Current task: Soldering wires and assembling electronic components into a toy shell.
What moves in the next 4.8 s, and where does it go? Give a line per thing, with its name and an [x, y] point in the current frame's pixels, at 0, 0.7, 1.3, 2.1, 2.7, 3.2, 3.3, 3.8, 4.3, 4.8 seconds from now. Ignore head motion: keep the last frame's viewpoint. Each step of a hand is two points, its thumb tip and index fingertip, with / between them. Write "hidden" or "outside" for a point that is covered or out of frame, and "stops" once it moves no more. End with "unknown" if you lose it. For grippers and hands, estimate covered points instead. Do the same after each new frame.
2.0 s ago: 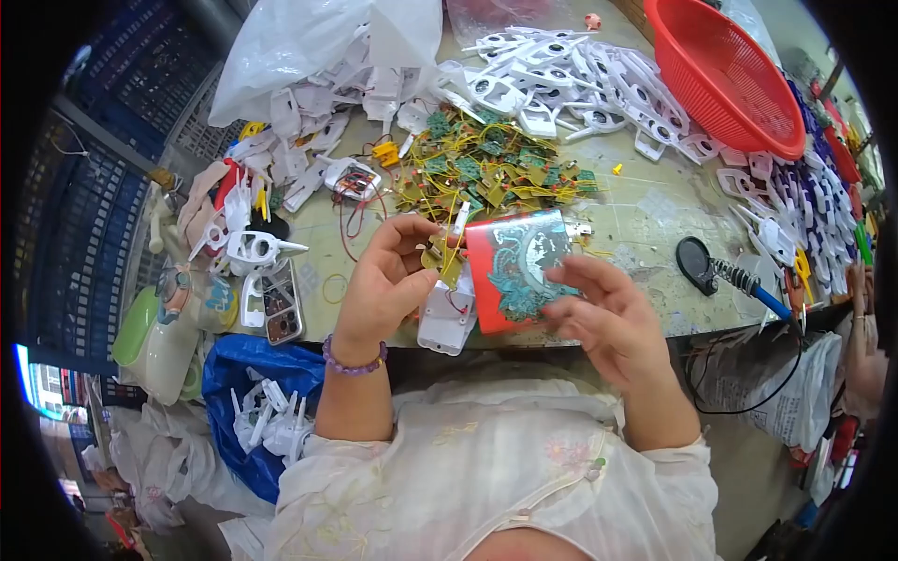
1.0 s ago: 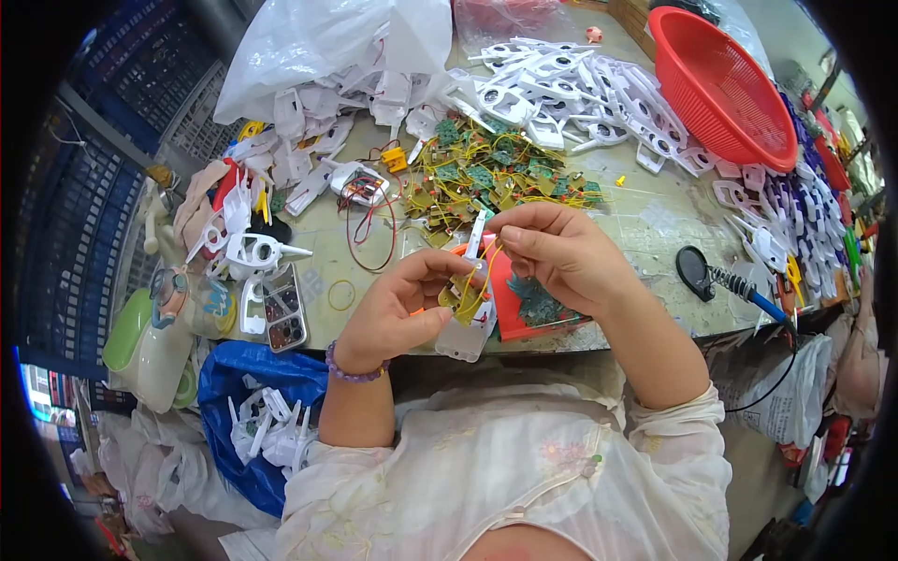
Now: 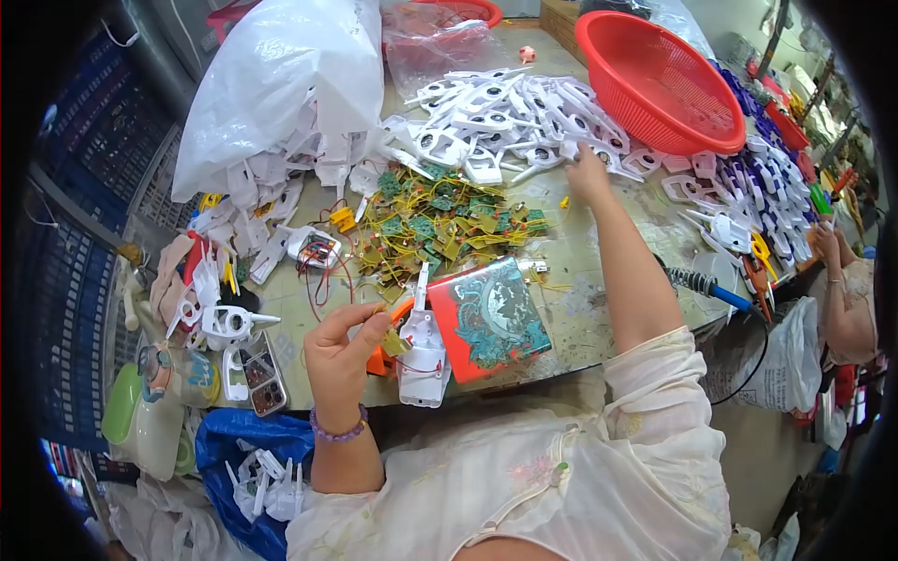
white toy front shell with speaker: [577, 143] [500, 319] [514, 294] [480, 299] stops
blue and black soldering iron: [713, 289] [713, 289] [713, 289] [713, 289] [763, 297] [582, 346] [567, 337] [558, 329] [560, 321] [587, 331]
left hand: [383, 322]/[380, 307] [389, 323]/[387, 308] [375, 320]/[372, 306] [469, 326]/[467, 322] stops
right hand: [567, 169]/[579, 143] [544, 368]/[544, 340] [512, 260]/[496, 260] [707, 303]/[710, 302] [789, 299]/[792, 292] [669, 375]/[653, 352] [646, 361]/[636, 342] [632, 349]/[625, 331] [633, 325]/[626, 319] [662, 343]/[652, 329]

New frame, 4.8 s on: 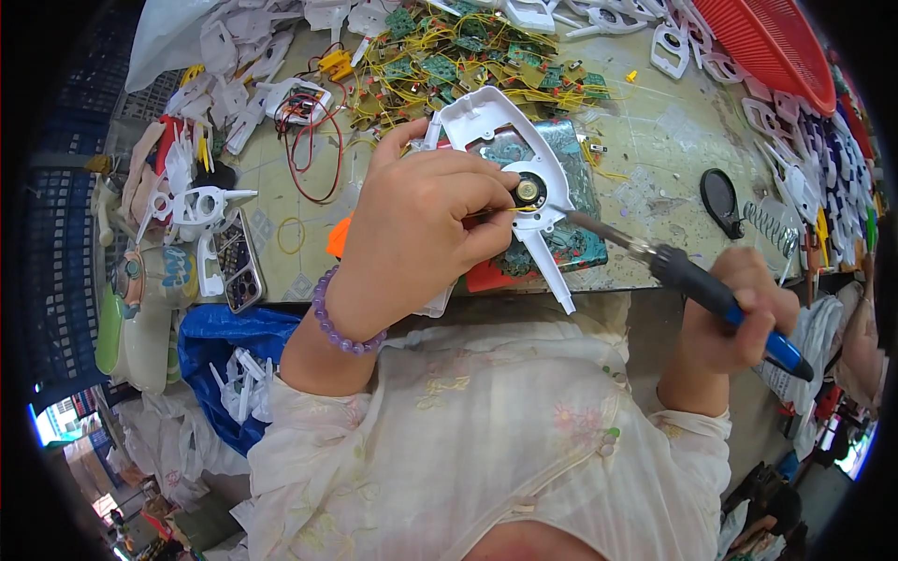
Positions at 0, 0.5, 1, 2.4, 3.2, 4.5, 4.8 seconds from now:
blue and black soldering iron: [697, 285] [715, 293] [718, 292] [700, 243] [700, 198] [840, 359] [799, 256]
left hand: [496, 213]/[493, 208] [484, 208]/[496, 192] [508, 215]/[506, 204] [520, 205]/[507, 209] [520, 206]/[507, 211] [519, 207]/[507, 198] [486, 200]/[482, 184]
right hand: [758, 324]/[745, 293] [756, 331]/[742, 305] [758, 332]/[743, 302] [735, 267]/[736, 248] [755, 184]/[737, 190] [859, 382]/[852, 380] [812, 249]/[811, 247]

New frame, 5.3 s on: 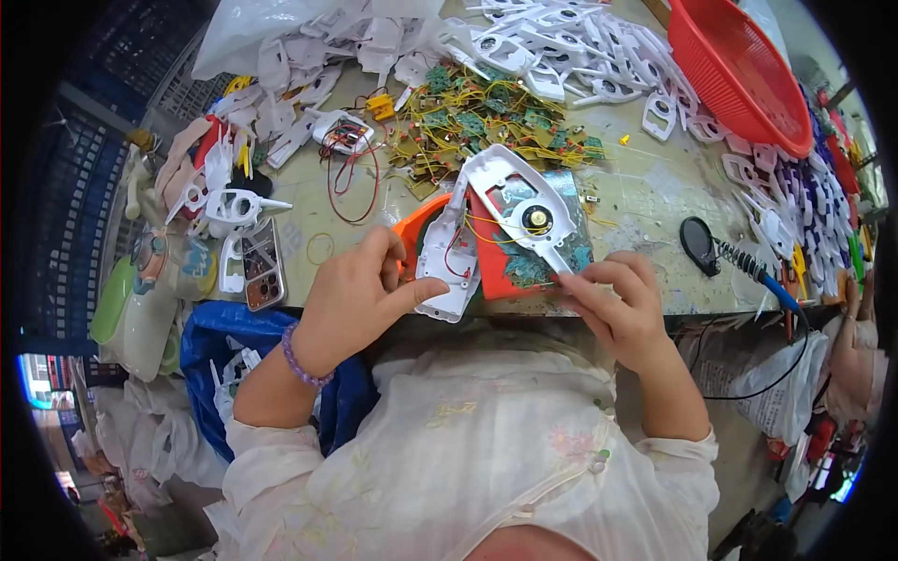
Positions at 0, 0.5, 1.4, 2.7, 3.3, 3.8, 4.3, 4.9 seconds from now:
white toy back shell with red wires: [448, 266] [455, 277] [253, 350] hidden hidden hidden hidden hidden
white toy front shell with speaker: [529, 210] [483, 227] [286, 382] hidden hidden hidden hidden hidden
blue and black soldering iron: [761, 275] [761, 275] [761, 275] [783, 293] [668, 263] [651, 272] [648, 271] [640, 270]
left hand: [436, 285]/[398, 266] [445, 299]/[461, 296] [258, 405]/[255, 361] [487, 358]/[520, 341] [627, 288]/[642, 255] [610, 292]/[630, 260] stops
right hand: [576, 303]/[573, 269] [403, 148]/[394, 118] [289, 311]/[293, 260] [804, 310]/[801, 305] [668, 340]/[697, 300] [631, 330]/[661, 309] [626, 321]/[661, 314] [622, 324]/[651, 315]

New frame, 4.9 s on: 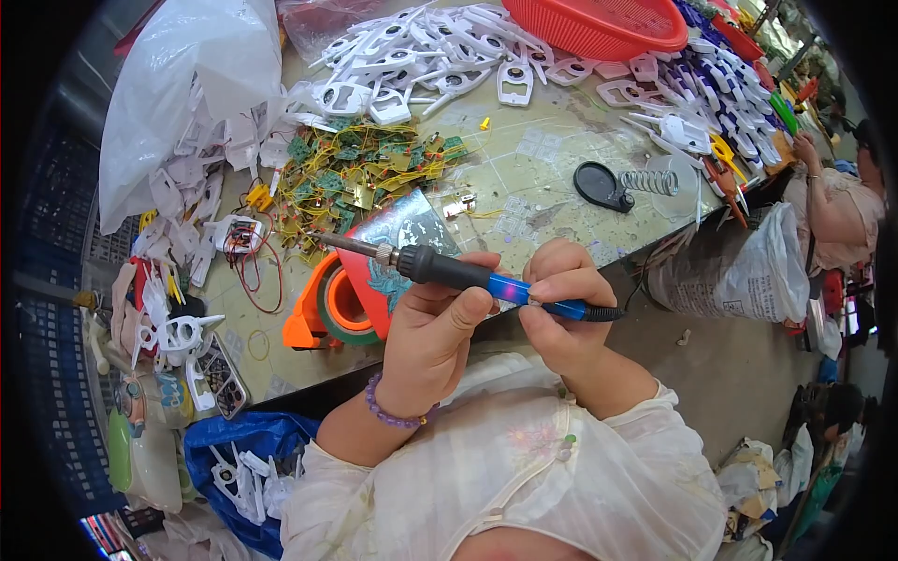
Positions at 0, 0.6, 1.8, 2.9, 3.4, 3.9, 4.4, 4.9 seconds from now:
blue and black soldering iron: [453, 272] [763, 253] [650, 152] [641, 153] stops
white toy back shell with red wires: hidden hidden hidden [173, 195] [263, 242] [312, 317] [308, 327] [320, 337]
left hand: [468, 297]/[483, 255] [529, 361]/[554, 331] [550, 395]/[565, 378] [183, 211]/[175, 215] [227, 248]/[226, 229] [288, 298]/[296, 279] [274, 189]/[275, 180] [309, 159]/[304, 137]
right hand: [512, 313]/[532, 294] [793, 289]/[788, 281] [664, 148]/[663, 144] [568, 251]/[570, 242] [517, 252]/[514, 229] [382, 302]/[359, 295] [380, 327]/[360, 301] [402, 276]/[393, 255]

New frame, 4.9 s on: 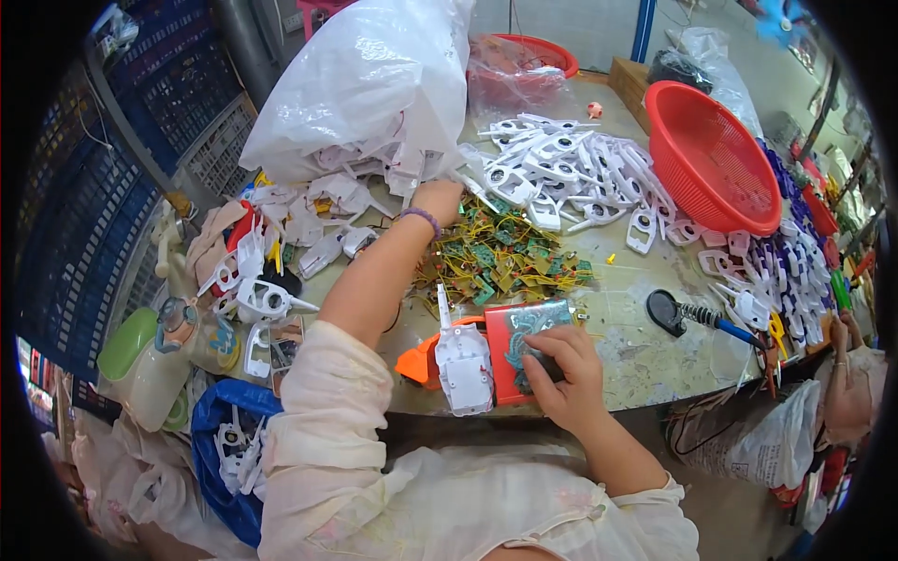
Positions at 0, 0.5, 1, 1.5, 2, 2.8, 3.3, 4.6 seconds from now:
green circuit board with yellow wires: hidden [468, 239] [529, 322] [540, 315] [536, 320] [557, 319] [527, 356] [527, 356]
left hand: [451, 216]/[453, 194] [466, 266]/[473, 212] [515, 339]/[547, 296] [507, 324]/[534, 273] [496, 294]/[500, 284] [468, 371]/[479, 362] [482, 398]/[492, 374] [502, 388]/[505, 378]
right hand: [530, 358]/[533, 340] [558, 349]/[560, 337] [540, 340]/[549, 304] [550, 318]/[548, 276] [546, 325]/[545, 285] [571, 324]/[577, 303] [506, 416]/[491, 401] [522, 391]/[533, 379]

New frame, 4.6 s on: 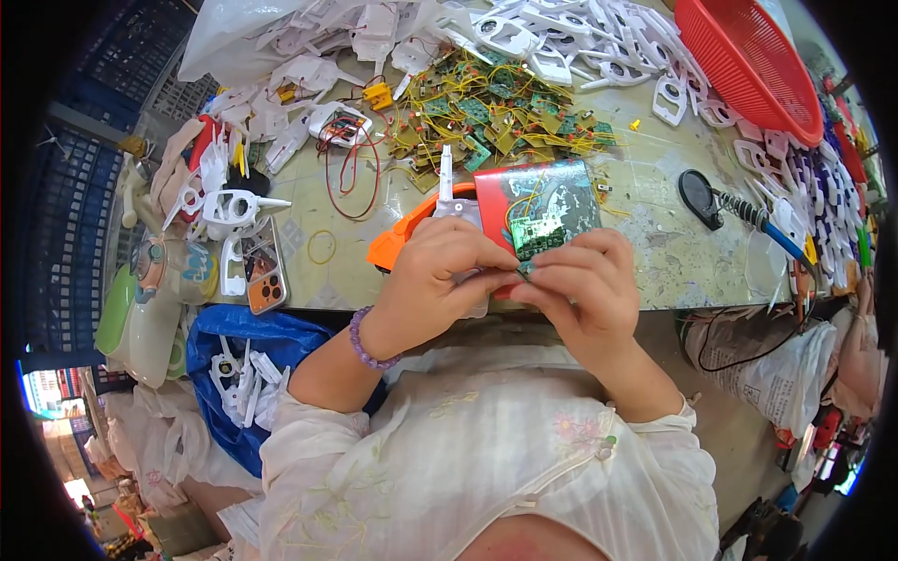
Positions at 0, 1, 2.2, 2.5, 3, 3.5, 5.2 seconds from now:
blue and black soldering iron: [763, 223] [763, 223] [685, 345] [645, 334] [639, 327] [639, 325] [568, 181]
left hand: [504, 279]/[506, 265] [506, 264]/[514, 252] [506, 254]/[507, 251] [506, 257]/[508, 251] [505, 257]/[510, 253] stops
right hand: [530, 284]/[544, 269] [550, 263]/[561, 244] [737, 425]/[728, 377] [693, 416]/[683, 371] [685, 403]/[680, 359] [689, 399]/[680, 355] [563, 241]/[572, 219]

